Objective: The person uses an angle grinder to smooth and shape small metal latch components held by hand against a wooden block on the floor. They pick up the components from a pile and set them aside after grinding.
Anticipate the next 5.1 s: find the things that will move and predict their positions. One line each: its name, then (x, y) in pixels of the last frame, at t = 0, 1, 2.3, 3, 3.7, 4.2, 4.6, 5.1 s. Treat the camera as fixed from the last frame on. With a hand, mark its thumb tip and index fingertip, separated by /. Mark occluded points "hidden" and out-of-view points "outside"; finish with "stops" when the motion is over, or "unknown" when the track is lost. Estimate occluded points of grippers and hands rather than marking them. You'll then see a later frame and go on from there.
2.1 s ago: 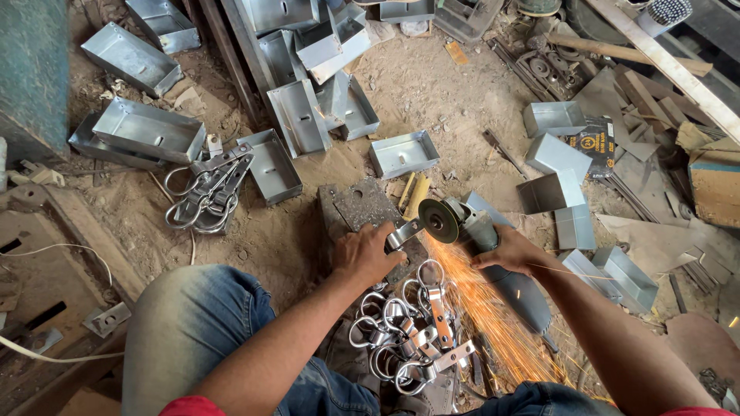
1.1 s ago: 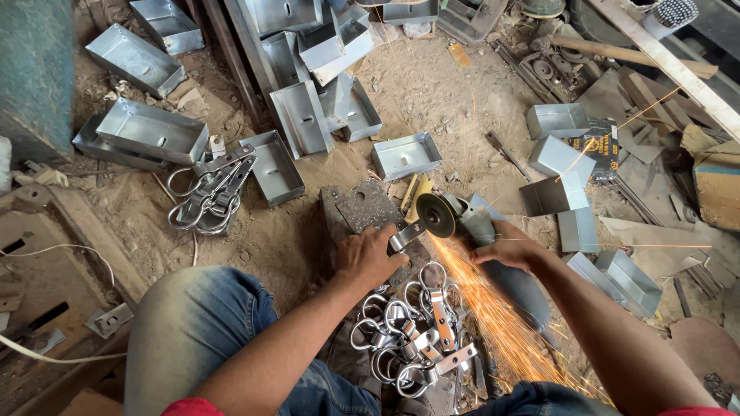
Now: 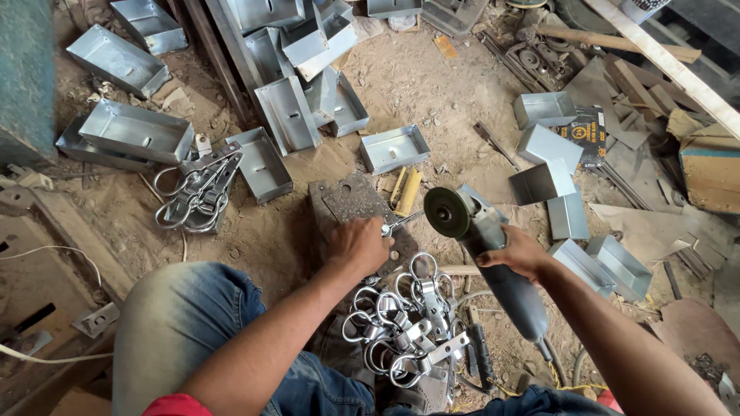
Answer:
angle grinder: (490, 257) (480, 251) (474, 258) (476, 254) (476, 251) (472, 247) (472, 245) (470, 240)
right hand: (482, 265)/(485, 237) (466, 257)/(475, 231) (464, 268)/(468, 241) (464, 263)/(472, 235) (464, 261)/(471, 234) (460, 258)/(470, 228) (458, 255)/(465, 225) (455, 250)/(460, 222)

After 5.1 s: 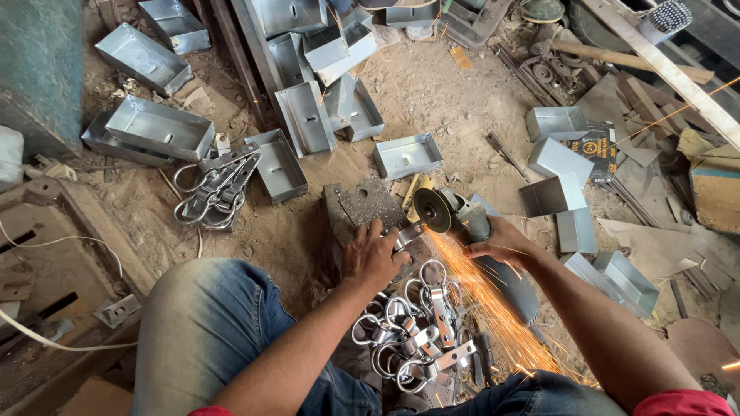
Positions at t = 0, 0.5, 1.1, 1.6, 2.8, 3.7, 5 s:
angle grinder: (481, 246) (483, 248) (490, 258) (492, 260) (491, 256) (534, 290) (528, 290)
steel latch strap with ring: (399, 240) (399, 240) (399, 240) (399, 239) (400, 239) (277, 167) (203, 169)
left hand: (405, 258)/(393, 230) (406, 258)/(394, 231) (406, 256)/(393, 228) (407, 256)/(394, 229) (408, 257)/(396, 231) (285, 162)/(273, 162) (371, 320)/(366, 323)
right hand: (466, 256)/(471, 228) (470, 257)/(472, 232) (478, 266)/(479, 241) (479, 267)/(482, 239) (476, 264)/(478, 239) (517, 295)/(528, 273) (513, 299)/(524, 273)

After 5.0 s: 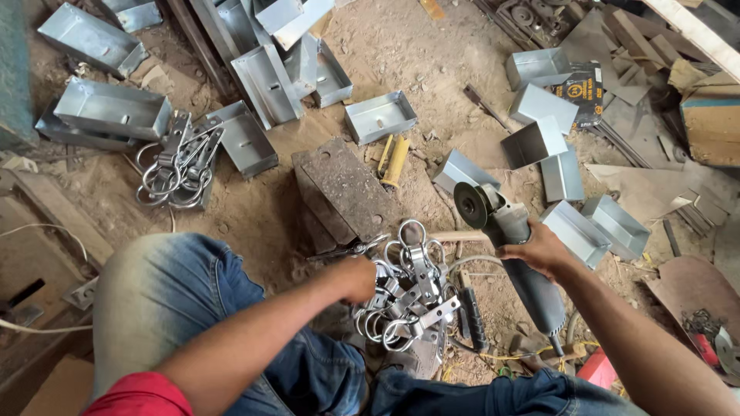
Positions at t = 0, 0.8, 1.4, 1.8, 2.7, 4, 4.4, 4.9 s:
angle grinder: (515, 250) (500, 231) (472, 213) (466, 216) (468, 218) (467, 212) (472, 215) (464, 204)
steel latch strap with ring: (377, 289) (370, 191) (374, 196) (372, 200) (373, 201) (377, 204) stops
left hand: (359, 291)/(356, 294) (357, 202)/(341, 176) (375, 224)/(365, 190) (379, 218)/(369, 192) (380, 219)/(370, 194) (386, 219)/(372, 196) stops
right hand: (498, 259)/(510, 234) (488, 238)/(499, 219) (458, 223)/(462, 197) (453, 228)/(458, 201) (455, 228)/(466, 199) (454, 224)/(461, 196) (459, 225)/(466, 197) (451, 215)/(454, 191)

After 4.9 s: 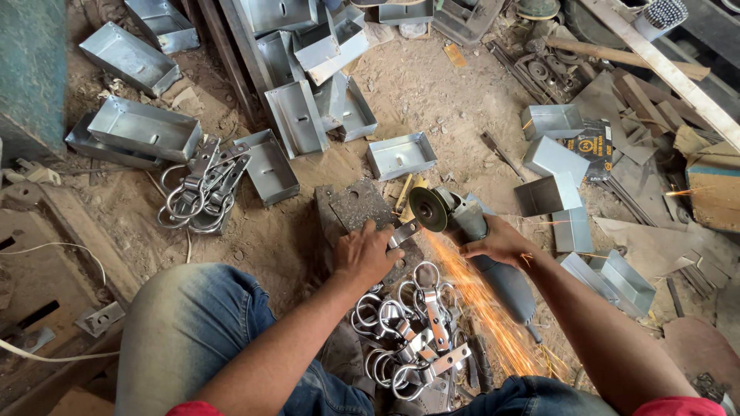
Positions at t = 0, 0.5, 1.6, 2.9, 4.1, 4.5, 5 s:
angle grinder: (478, 244) (477, 245) (486, 255) (477, 242) (487, 257) (502, 270) (486, 259)
right hand: (464, 254)/(468, 229) (464, 255)/(469, 229) (471, 267)/(483, 231) (463, 253)/(469, 228) (473, 267)/(480, 236) (490, 280)/(492, 252) (473, 266)/(476, 238)

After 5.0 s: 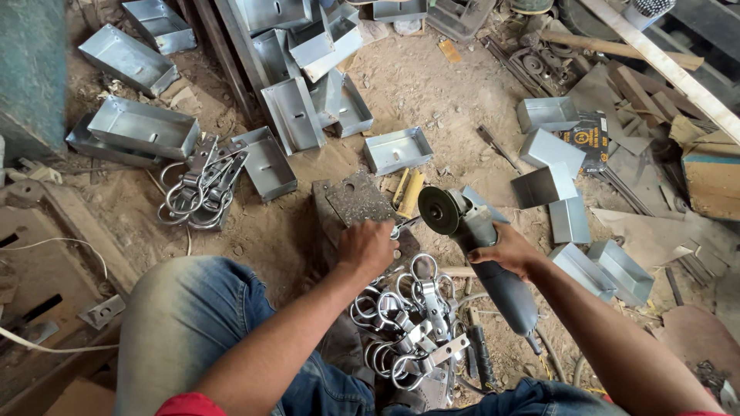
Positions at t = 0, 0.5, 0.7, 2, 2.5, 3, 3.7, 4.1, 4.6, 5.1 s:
angle grinder: (484, 253) (485, 254) (485, 254) (479, 263) (476, 255) (477, 253) (476, 249) (474, 246) (472, 241) (477, 247)
left hand: (398, 241)/(387, 236) (398, 242)/(389, 239) (395, 242)/(390, 236) (392, 254)/(381, 225) (392, 255)/(380, 225) (393, 254)/(381, 224) stops
right hand: (472, 260)/(474, 233) (472, 263)/(478, 235) (473, 262)/(476, 234) (468, 272)/(468, 246) (462, 263)/(470, 236) (465, 262)/(475, 234) (462, 261)/(469, 233) (458, 257)/(464, 233) (458, 252)/(459, 231) (464, 256)/(464, 234)

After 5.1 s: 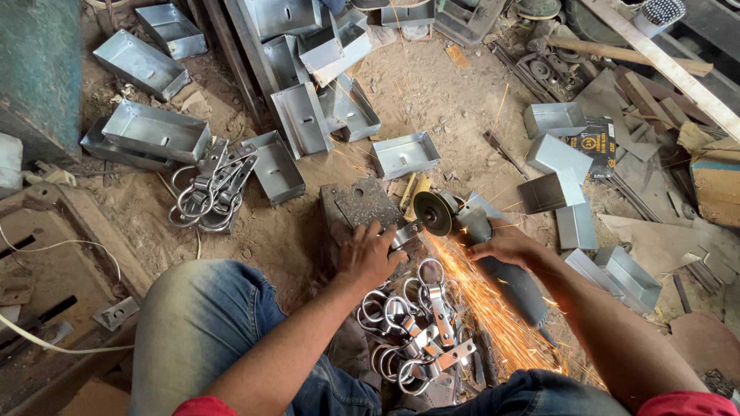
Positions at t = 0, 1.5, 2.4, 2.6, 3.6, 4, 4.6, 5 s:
angle grinder: (483, 247) (480, 243) (491, 259) (487, 253) (478, 238) (493, 262) (525, 276) (524, 285)
steel latch strap with ring: (395, 239) (396, 240) (397, 239) (397, 238) (399, 241) (398, 238) (291, 177) (189, 168)
left hand: (404, 256)/(391, 227) (404, 256)/(392, 227) (404, 255)/(392, 225) (404, 256)/(392, 225) (405, 257)/(394, 229) (405, 255)/(395, 226) (301, 187)/(276, 182) (203, 173)/(186, 152)
right hand: (470, 256)/(470, 235) (468, 252)/(469, 227) (477, 267)/(480, 239) (474, 263)/(477, 238) (464, 252)/(468, 228) (479, 269)/(485, 240) (510, 277)/(522, 256) (506, 288)/(515, 265)

